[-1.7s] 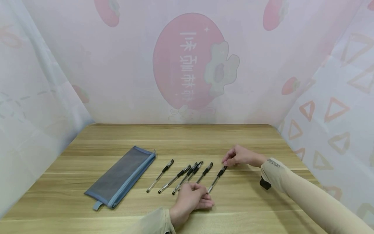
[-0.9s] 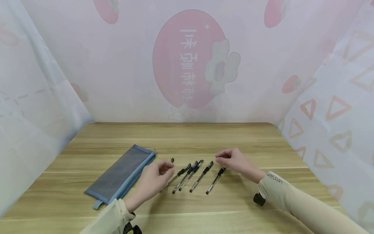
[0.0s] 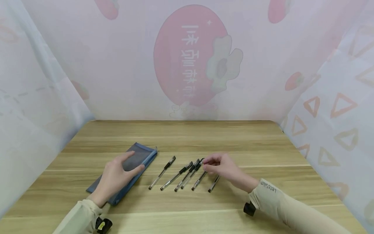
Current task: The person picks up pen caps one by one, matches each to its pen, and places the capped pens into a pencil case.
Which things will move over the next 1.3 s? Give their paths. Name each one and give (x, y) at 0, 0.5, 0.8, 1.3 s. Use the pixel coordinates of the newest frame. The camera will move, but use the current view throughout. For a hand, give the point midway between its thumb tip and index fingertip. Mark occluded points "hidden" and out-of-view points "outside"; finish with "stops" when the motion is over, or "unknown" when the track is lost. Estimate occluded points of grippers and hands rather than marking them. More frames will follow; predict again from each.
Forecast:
left hand: (136, 158) (133, 165) stops
right hand: (198, 165) (194, 166) (189, 166) (177, 171)

